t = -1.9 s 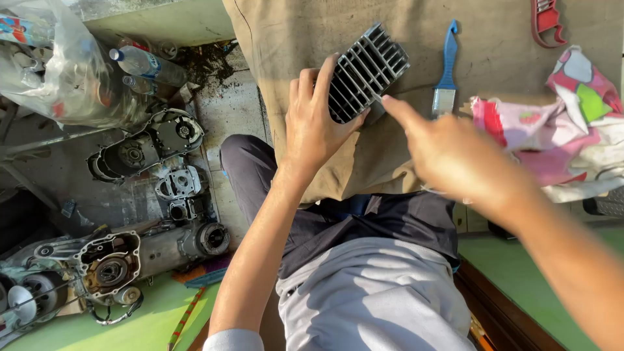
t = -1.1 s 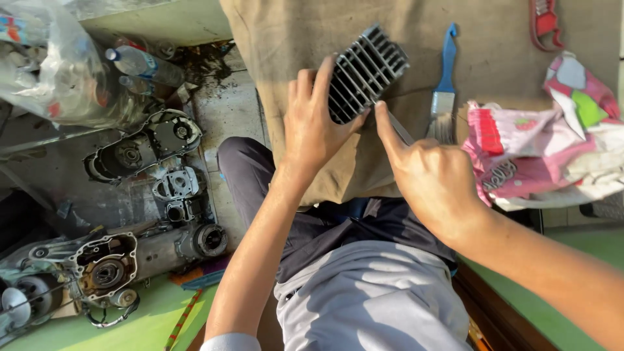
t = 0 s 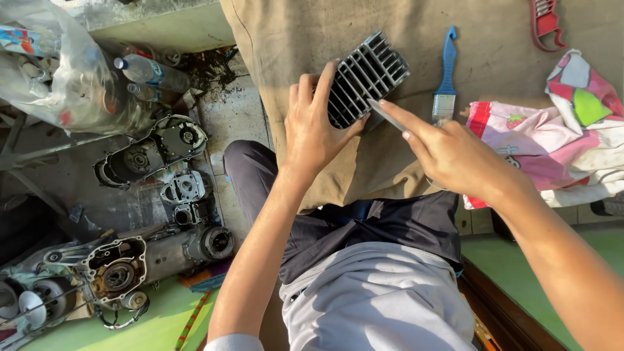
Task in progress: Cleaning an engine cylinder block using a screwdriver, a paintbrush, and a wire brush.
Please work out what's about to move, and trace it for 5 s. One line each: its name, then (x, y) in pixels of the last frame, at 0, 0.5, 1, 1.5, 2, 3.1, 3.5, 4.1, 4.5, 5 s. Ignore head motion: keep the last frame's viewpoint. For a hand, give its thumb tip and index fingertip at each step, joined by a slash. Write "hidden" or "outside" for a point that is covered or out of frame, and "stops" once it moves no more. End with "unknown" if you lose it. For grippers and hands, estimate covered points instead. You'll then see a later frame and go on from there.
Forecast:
finned metal engine cylinder block: (365, 82) (364, 80) (360, 84) (361, 80) (361, 79) (362, 79) (358, 75) (361, 75) (358, 74) (355, 74)
knife with pink-red handle: (400, 124) (393, 118) (387, 112) (380, 107) (434, 115) (490, 40) stops
blue-handled paintbrush: (447, 86) (447, 86) (447, 86) (447, 86) (447, 86) (487, 42) (429, 82) (395, 84) (408, 69) (489, 73)
right hand: (412, 137)/(383, 102) (415, 158)/(383, 103) (415, 160)/(383, 105) (420, 147)/(394, 100) (436, 129)/(422, 83) (488, 47)/(495, 44) (421, 94)/(430, 88) (394, 92)/(394, 81) (404, 86)/(409, 83) (485, 74)/(496, 57)

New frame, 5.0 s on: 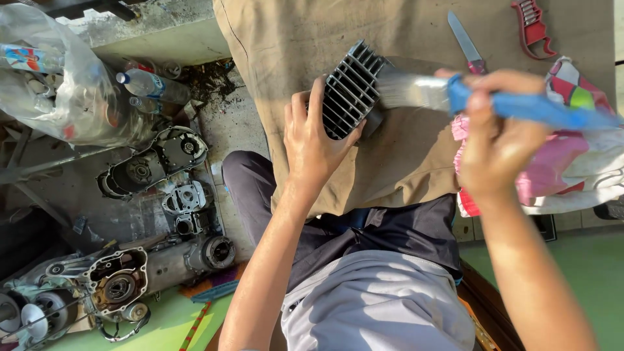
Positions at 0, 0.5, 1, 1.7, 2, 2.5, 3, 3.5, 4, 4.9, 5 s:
finned metal engine cylinder block: (352, 91) (356, 97) (304, 54) (320, 74) (342, 113) (338, 119) (336, 122) (332, 124) stops
knife with pink-red handle: (475, 60) (475, 60) (475, 60) (475, 60) (475, 60) (475, 60) (475, 60) (475, 60) (491, 55) hidden hidden
blue-handled paintbrush: (478, 98) (484, 130) (483, 136) (483, 137) (472, 110) (417, 123) (446, 115) (421, 91) stops
left hand: (358, 122)/(320, 79) (356, 92)/(326, 70) (334, 87)/(329, 40) (330, 73)/(302, 56) (335, 101)/(323, 92) (335, 112)/(319, 99) (332, 123)/(314, 104) (327, 128)/(310, 109) (334, 131)/(312, 110) (330, 131)/(316, 109) (330, 132)/(317, 109)
right hand: (475, 97)/(485, 80) (483, 125)/(487, 116) (490, 134)/(488, 125) (478, 136)/(495, 130) (460, 101)/(484, 87) (406, 119)/(412, 121) (431, 111)/(435, 105) (476, 64)/(488, 50) (506, 69)/(518, 46) (521, 132)/(477, 109) (519, 133)/(470, 108)

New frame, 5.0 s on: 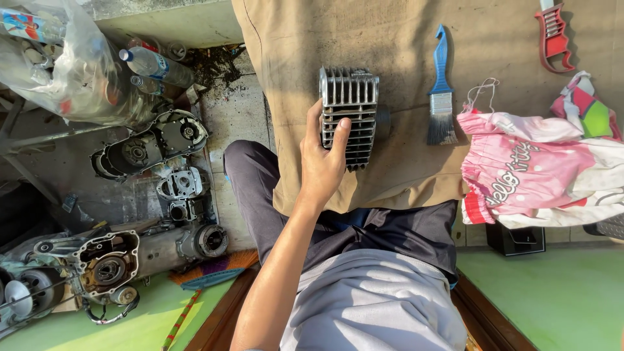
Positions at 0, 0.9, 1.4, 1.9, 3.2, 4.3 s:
knife with pink-red handle: hidden (423, 109) (401, 114) (407, 125) (386, 138) (382, 134)
left hand: (347, 120)/(335, 96) (345, 127)/(333, 103) (345, 129)/(332, 105) (345, 133)/(334, 107) (348, 131)/(333, 105) (345, 128)/(330, 103)
right hand: (542, 135)/(497, 105) (466, 116)/(429, 102) (452, 126)/(415, 103) (463, 128)/(422, 109) (431, 133)/(384, 108) (426, 127)/(374, 102)

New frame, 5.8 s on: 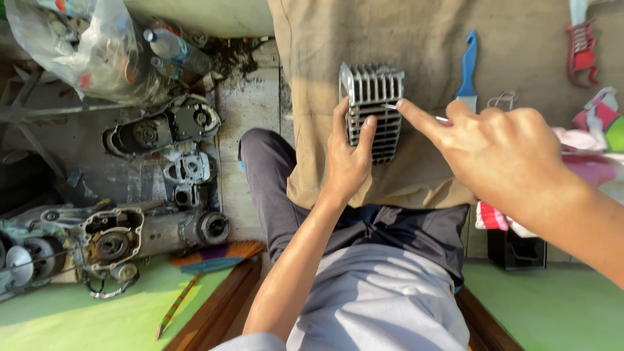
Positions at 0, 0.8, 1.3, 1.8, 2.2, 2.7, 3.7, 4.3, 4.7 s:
knife with pink-red handle: (437, 119) (449, 133) (429, 130) (394, 114) (384, 116) (408, 117) (412, 118) (391, 124) (405, 124)
left hand: (372, 123)/(354, 97) (373, 128)/(357, 102) (364, 124)/(362, 106) (365, 127)/(363, 111) (366, 122)/(365, 106) (365, 125)/(363, 107) (389, 142)/(358, 99) (388, 141)/(359, 95) (387, 139)/(354, 95)
right hand: (467, 129)/(413, 91) (476, 145)/(437, 99) (457, 136)/(413, 101) (461, 128)/(410, 104) (464, 124)/(403, 104) (456, 147)/(429, 104) (467, 122)/(433, 101) (445, 131)/(407, 105) (463, 126)/(426, 108)

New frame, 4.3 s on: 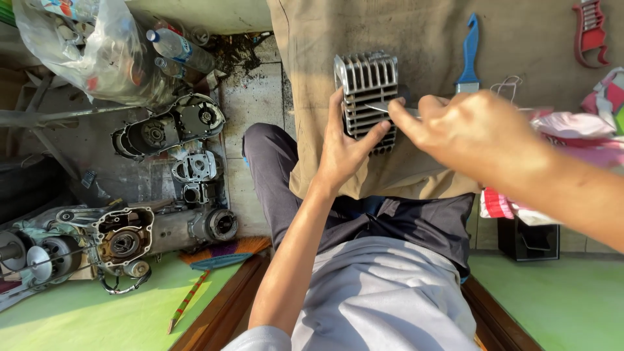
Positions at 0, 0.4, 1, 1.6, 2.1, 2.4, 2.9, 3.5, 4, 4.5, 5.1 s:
knife with pink-red handle: (386, 111) (401, 111) (387, 114) (392, 111) (400, 114) (395, 114) (399, 116) (419, 124) (403, 120) (390, 117) (383, 115)
right hand: (442, 116)/(401, 91) (460, 110)/(422, 93) (443, 113)/(404, 96) (446, 114)/(409, 95) (452, 116)/(419, 97) (454, 113)/(417, 98) (461, 122)/(418, 98) (436, 114)/(447, 111) (455, 130)/(425, 108) (445, 135)/(412, 97) (427, 138)/(405, 99)

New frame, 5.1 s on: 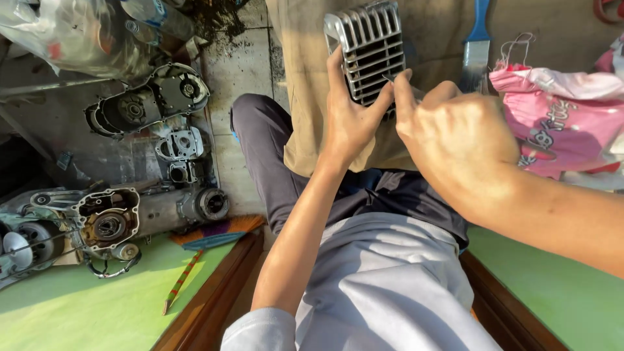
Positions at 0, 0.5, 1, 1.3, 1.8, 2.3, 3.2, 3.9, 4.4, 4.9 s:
knife with pink-red handle: (390, 80) (412, 72) (396, 82) (405, 74) (402, 80) (404, 78) (407, 78) (404, 71) (404, 66) (392, 70)
left hand: (390, 89)/(348, 41) (393, 87)/(349, 46) (389, 89)/(353, 33) (394, 83)/(353, 32) (392, 87)/(353, 38) (391, 86)/(350, 39) (393, 87)/(355, 31) (390, 82)/(360, 25) (386, 84)/(354, 29) (387, 89)/(356, 34)
right hand: (436, 106)/(414, 62) (481, 94)/(442, 57) (465, 93)/(422, 61) (471, 82)/(428, 54) (461, 88)/(426, 59) (469, 88)/(430, 60) (470, 94)/(427, 64) (465, 89)/(423, 52) (465, 85)/(424, 50) (435, 82)/(433, 77)

